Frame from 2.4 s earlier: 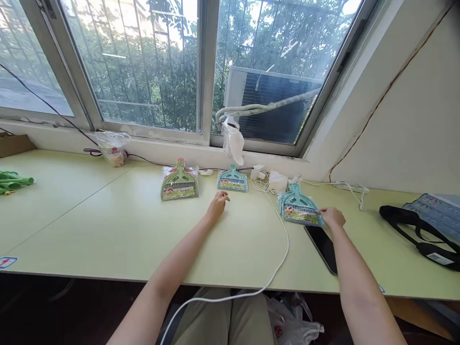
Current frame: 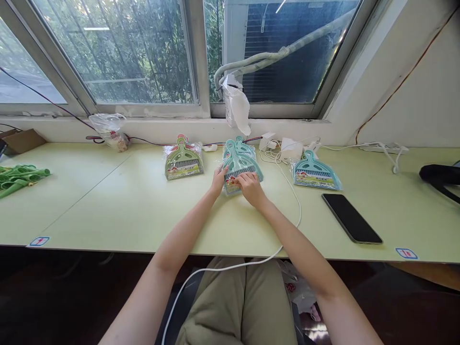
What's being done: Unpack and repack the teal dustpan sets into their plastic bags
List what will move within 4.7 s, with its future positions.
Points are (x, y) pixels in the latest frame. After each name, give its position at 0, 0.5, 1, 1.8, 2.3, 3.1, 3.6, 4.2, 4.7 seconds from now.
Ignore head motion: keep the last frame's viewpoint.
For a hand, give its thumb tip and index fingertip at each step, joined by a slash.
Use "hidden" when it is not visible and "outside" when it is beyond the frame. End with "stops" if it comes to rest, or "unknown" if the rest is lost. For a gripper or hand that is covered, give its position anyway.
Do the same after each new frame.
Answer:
teal dustpan: (238, 170) (229, 162) (234, 162) (242, 162) (239, 171) (270, 155) (246, 169) (243, 182) (250, 193)
small teal brush: (237, 167) (228, 160) (233, 160) (241, 159) (237, 169) (268, 151) (244, 166) (242, 181) (250, 190)
colorful paper label: (239, 180) (233, 172) (238, 172) (248, 172) (248, 175) (276, 160) (255, 173) (278, 182) (281, 184)
clear plastic bag: (238, 172) (229, 164) (229, 164) (241, 164) (228, 169) (180, 159) (190, 179) stops
left hand: (229, 164)/(231, 163) (213, 159)/(215, 158) unknown
right hand: (238, 182)/(235, 184) (240, 184)/(235, 185) (246, 174)/(241, 176) (253, 172)/(259, 173) (250, 174)/(255, 172) (279, 165)/(283, 165) (260, 172)/(262, 171) (285, 173)/(287, 166) (247, 182)/(251, 181)

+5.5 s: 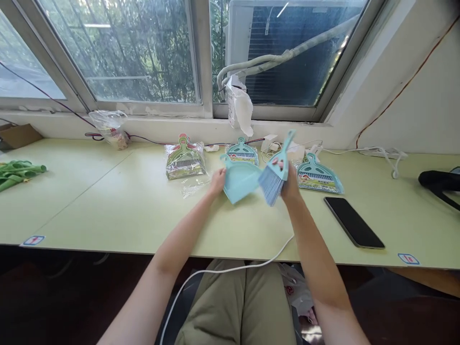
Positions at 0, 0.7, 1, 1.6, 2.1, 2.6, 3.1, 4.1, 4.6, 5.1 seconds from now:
teal dustpan: (241, 180) (242, 191) (242, 192) (242, 192) (243, 191) (242, 192) (256, 195) (258, 191) (241, 172) (240, 171)
small teal brush: (276, 172) (284, 197) (284, 196) (284, 197) (283, 195) (257, 186) (256, 192) (257, 189) (240, 171) (239, 169)
colorful paper label: hidden hidden hidden hidden hidden hidden hidden (281, 180) (277, 194) (278, 196)
left hand: (230, 166)/(232, 174) (228, 174)/(229, 179) (223, 168)/(226, 171) (226, 173)/(226, 176) (227, 178)/(228, 182) (239, 170)/(242, 175) (251, 180)/(253, 178) (252, 190)/(251, 181) (237, 173)/(230, 166) (236, 172)/(227, 165)
right hand: (277, 163)/(271, 165) (279, 184)/(282, 183) (287, 175)/(287, 176) (278, 184)/(285, 186) (277, 184)/(283, 184) (259, 176)/(262, 175) (257, 173)/(260, 167) (277, 180)/(277, 177) (271, 191)/(277, 179) (274, 194)/(278, 181)

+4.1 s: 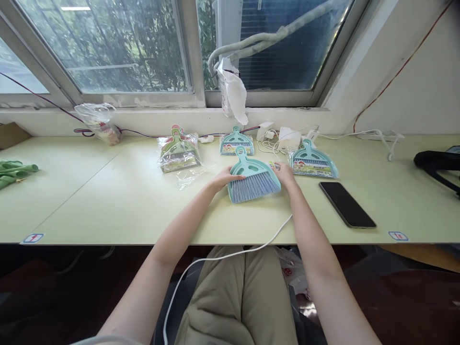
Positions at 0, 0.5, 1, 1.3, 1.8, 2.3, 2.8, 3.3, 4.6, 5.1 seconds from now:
teal dustpan: (252, 179) (235, 162) (234, 161) (234, 160) (234, 162) (234, 161) (240, 162) (241, 163) (239, 156) (241, 156)
small teal brush: (251, 177) (234, 161) (233, 159) (233, 158) (233, 160) (233, 159) (238, 159) (239, 160) (236, 154) (239, 154)
colorful paper label: (276, 168) (272, 182) (272, 184) (273, 184) (270, 187) (256, 187) (247, 170) (249, 170) (247, 160) (249, 162)
left hand: (246, 178)/(246, 170) (232, 162)/(225, 157) (230, 162)/(222, 156) (231, 162)/(222, 155) (231, 162)/(222, 155) (231, 162)/(222, 155) (239, 164)/(230, 156) (244, 171)/(230, 152) (241, 165)/(222, 148) (244, 166)/(223, 147)
right hand: (272, 168)/(272, 165) (267, 179)/(272, 168) (269, 182)/(273, 169) (268, 180)/(268, 175) (264, 186)/(263, 180) (253, 184)/(248, 177) (249, 166)/(254, 167) (250, 165)/(255, 168) (253, 160)/(247, 161) (251, 164)/(250, 162)

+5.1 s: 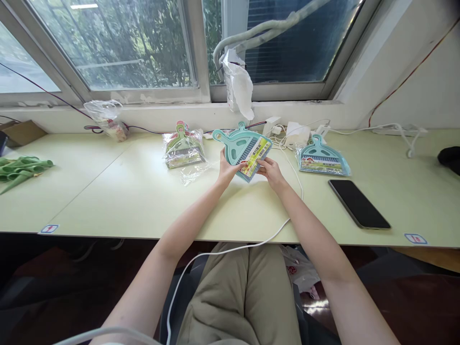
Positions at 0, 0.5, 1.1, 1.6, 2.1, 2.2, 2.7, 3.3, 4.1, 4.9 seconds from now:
teal dustpan: (246, 152) (247, 152) (240, 163) (241, 163) (245, 163) (246, 164) (240, 170) (237, 172) (240, 170) (242, 168)
small teal brush: (244, 150) (244, 151) (238, 162) (239, 161) (243, 162) (243, 163) (237, 169) (234, 172) (237, 170) (239, 168)
colorful paper label: (254, 158) (258, 156) (251, 162) (251, 161) (254, 161) (254, 161) (249, 166) (246, 169) (249, 166) (251, 165)
left hand: (249, 163)/(228, 143) (211, 149)/(206, 144) (204, 158)/(200, 158) (211, 160)/(206, 162) (216, 160)/(209, 167) (216, 159)/(208, 167) (207, 160)/(202, 159) (201, 164)/(197, 159) (205, 164)/(203, 158) (209, 164)/(199, 158)
right hand: (256, 160)/(255, 158) (260, 160)/(258, 157) (254, 165)/(252, 162) (254, 164)/(253, 162) (257, 164)/(256, 162) (258, 164)/(257, 162) (253, 168)/(251, 166) (250, 170)/(247, 168) (252, 168)/(251, 166) (254, 167)/(252, 165)

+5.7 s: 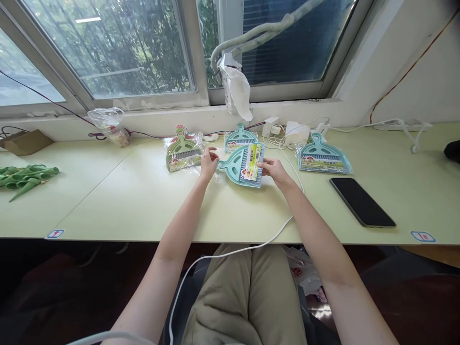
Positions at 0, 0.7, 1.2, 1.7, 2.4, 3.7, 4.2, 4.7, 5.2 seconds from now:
teal dustpan: (244, 165) (242, 161) (241, 164) (240, 165) (246, 156) (252, 161) (254, 165) (256, 161) (253, 164)
small teal brush: (241, 164) (239, 160) (238, 163) (237, 163) (244, 154) (249, 160) (251, 165) (254, 160) (250, 163)
colorful paper label: (252, 162) (251, 159) (247, 162) (246, 163) (255, 156) (261, 158) (263, 161) (265, 157) (261, 159)
clear plastic bag: (203, 164) (205, 162) (210, 159) (210, 162) (216, 163) (215, 167) (215, 169) (214, 172) (212, 175)
left hand: (217, 159)/(218, 150) (224, 154)/(222, 143) (227, 160)/(236, 147) (229, 156)/(233, 144) (197, 150)/(193, 148) (197, 152)/(194, 148) (196, 150)/(197, 152) unknown
right hand: (256, 164)/(255, 162) (254, 161)/(252, 159) (251, 163)/(250, 161) (249, 164)/(247, 163) (258, 159)/(257, 157) (264, 159)/(263, 157) (266, 163)/(263, 160) (268, 159)/(267, 157) (264, 162)/(263, 160)

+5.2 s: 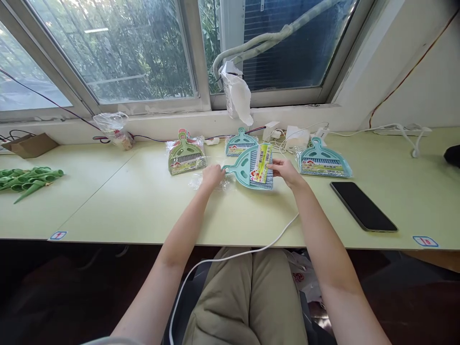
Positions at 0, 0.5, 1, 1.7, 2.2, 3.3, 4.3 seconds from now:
teal dustpan: (254, 168) (261, 163) (255, 162) (247, 164) (245, 162) (248, 154) (251, 150)
small teal brush: (251, 167) (258, 162) (253, 161) (244, 163) (243, 160) (246, 151) (250, 148)
colorful paper label: (262, 163) (271, 160) (264, 159) (255, 161) (253, 161) (258, 157) (257, 160)
clear plastic bag: (213, 178) (215, 177) (217, 170) (219, 162) (223, 156) (234, 146) (248, 147)
left hand: (224, 169)/(221, 175) (220, 166)/(221, 170) (227, 162)/(227, 167) (230, 160)/(229, 165) (228, 156)/(227, 152) (214, 146)/(214, 143) (247, 167)/(243, 159)
right hand: (265, 166)/(264, 164) (273, 162)/(272, 160) (268, 162)/(267, 159) (258, 164)/(257, 161) (256, 164)/(254, 162) (259, 161)/(259, 160) (263, 159)/(265, 157)

